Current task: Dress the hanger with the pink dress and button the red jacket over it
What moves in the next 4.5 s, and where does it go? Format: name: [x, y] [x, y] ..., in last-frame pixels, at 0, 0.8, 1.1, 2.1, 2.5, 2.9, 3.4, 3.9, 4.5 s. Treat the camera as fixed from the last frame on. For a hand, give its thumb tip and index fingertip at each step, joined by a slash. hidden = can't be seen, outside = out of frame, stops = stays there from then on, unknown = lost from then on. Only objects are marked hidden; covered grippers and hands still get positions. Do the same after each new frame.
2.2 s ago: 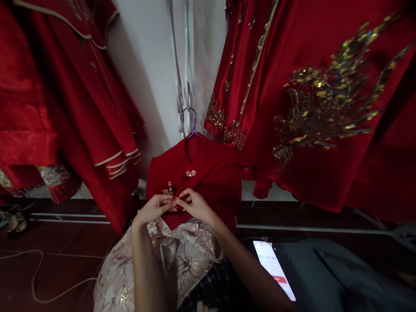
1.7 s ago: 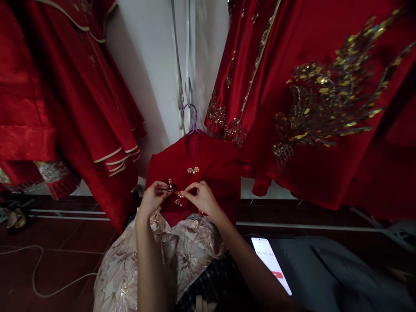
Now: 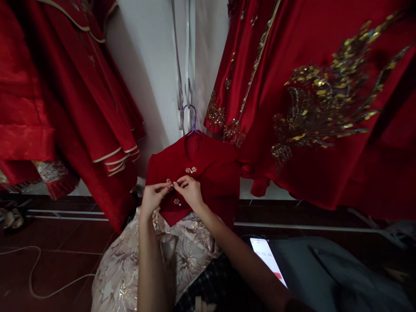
left hand: [172, 187]/[172, 184] [180, 208]/[184, 205] [179, 204]/[179, 203] [177, 206]/[174, 206] [173, 205]/[176, 207] [174, 205]/[176, 207] [176, 208]/[173, 202] stops
right hand: [176, 184]/[178, 184] [202, 209]/[201, 206] [202, 211]/[200, 207] [177, 201]/[179, 199] [177, 200]/[179, 200] [177, 202]/[179, 201] [182, 206]/[178, 199] [188, 193]/[185, 190] [182, 204]/[181, 200]

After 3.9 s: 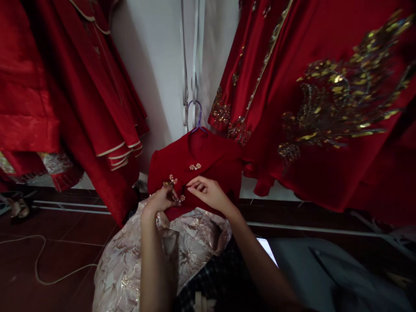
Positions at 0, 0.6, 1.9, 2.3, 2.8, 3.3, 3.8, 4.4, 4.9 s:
left hand: [180, 205]/[176, 200] [178, 203]/[176, 199] [183, 200]/[176, 200] [183, 196]/[180, 194] [169, 178]/[173, 178] [170, 179]/[173, 178] [171, 177]/[176, 180] [195, 171]/[193, 168] [203, 170]/[202, 169]
right hand: [191, 190]/[188, 187] [184, 200]/[183, 196] [182, 198]/[185, 193] [186, 198]/[185, 193] [193, 201]/[192, 196] [192, 202]/[190, 197] [194, 205]/[192, 199] [210, 215]/[204, 208] [208, 209]/[202, 202]

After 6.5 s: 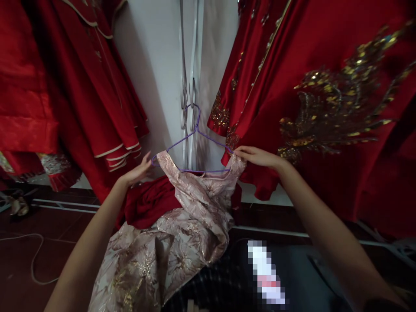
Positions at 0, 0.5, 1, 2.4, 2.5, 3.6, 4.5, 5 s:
left hand: [154, 163]/[157, 157] [158, 159]/[156, 167] [187, 173]/[187, 175] [202, 191]/[201, 189] [210, 191]/[209, 190] [153, 171]/[153, 173] [160, 159]/[161, 160] [153, 175]/[154, 169]
right hand: [234, 154]/[233, 158] [251, 152]/[247, 152] [224, 196]/[219, 198] [254, 145]/[251, 146] [246, 142]/[242, 143] [233, 142]/[234, 141] [231, 145]/[233, 144] [231, 145]/[233, 144]

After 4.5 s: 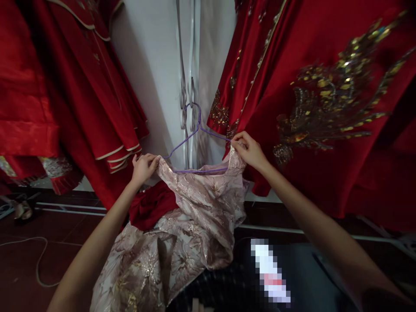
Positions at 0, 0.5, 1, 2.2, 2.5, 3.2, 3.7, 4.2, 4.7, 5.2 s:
red jacket with gold flower clasps: [153, 205] [153, 205] [153, 205] [163, 178] [164, 176] [188, 161] [191, 161] [193, 165] [194, 162] [197, 166]
pink floral brocade dress: [179, 229] [180, 227] [180, 227] [171, 235] stops
left hand: [161, 159]/[162, 161] [154, 175]/[155, 169] [151, 166]/[151, 171] [177, 144]/[175, 151] [175, 145]/[175, 150] [177, 149]/[177, 154] [178, 149]/[177, 155] [178, 150]/[176, 155] [183, 173]/[183, 168] [192, 179]/[188, 172]
right hand: [232, 143]/[233, 142] [232, 143]/[234, 143] [232, 144]/[234, 143] [193, 159]/[189, 162] [195, 161]/[196, 156] [261, 147]/[258, 142] [250, 156]/[252, 153] [189, 163]/[192, 167] [202, 166]/[200, 164] [199, 178]/[198, 172]

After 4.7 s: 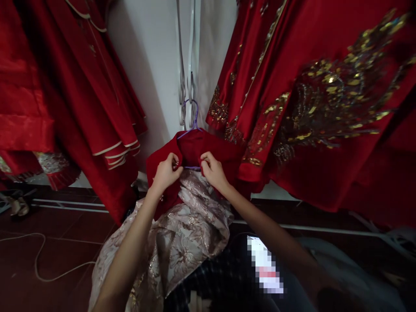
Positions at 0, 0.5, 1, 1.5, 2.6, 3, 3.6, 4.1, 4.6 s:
left hand: [183, 170]/[182, 164] [191, 176]/[188, 168] [190, 179]/[190, 174] [190, 180]/[190, 176] [190, 180]/[191, 179] [188, 179]/[189, 179] [192, 180]/[193, 176] [190, 179]/[192, 171] [187, 176]/[191, 172]
right hand: [202, 162]/[200, 161] [199, 174]/[197, 169] [200, 175]/[198, 169] [198, 176]/[195, 171] [195, 176]/[193, 168] [194, 177]/[191, 169] [198, 175]/[195, 168] stops

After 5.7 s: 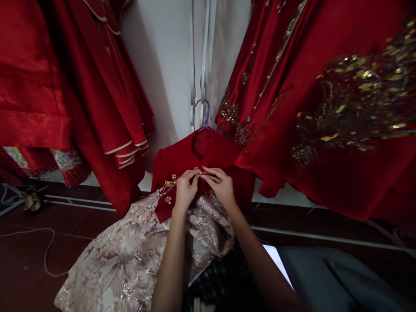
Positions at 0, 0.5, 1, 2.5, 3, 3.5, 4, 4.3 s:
left hand: [199, 175]/[203, 172] [198, 176]/[203, 172] [199, 180]/[199, 170] [207, 214]/[204, 176] [191, 193]/[193, 187] [187, 192]/[186, 191] [178, 187]/[178, 182] [181, 187]/[181, 183]
right hand: [205, 177]/[204, 168] [205, 175]/[206, 165] [208, 181]/[212, 173] [207, 188]/[207, 171] [192, 191]/[198, 181] [189, 193]/[193, 189] [188, 188]/[190, 186] [187, 186]/[188, 184]

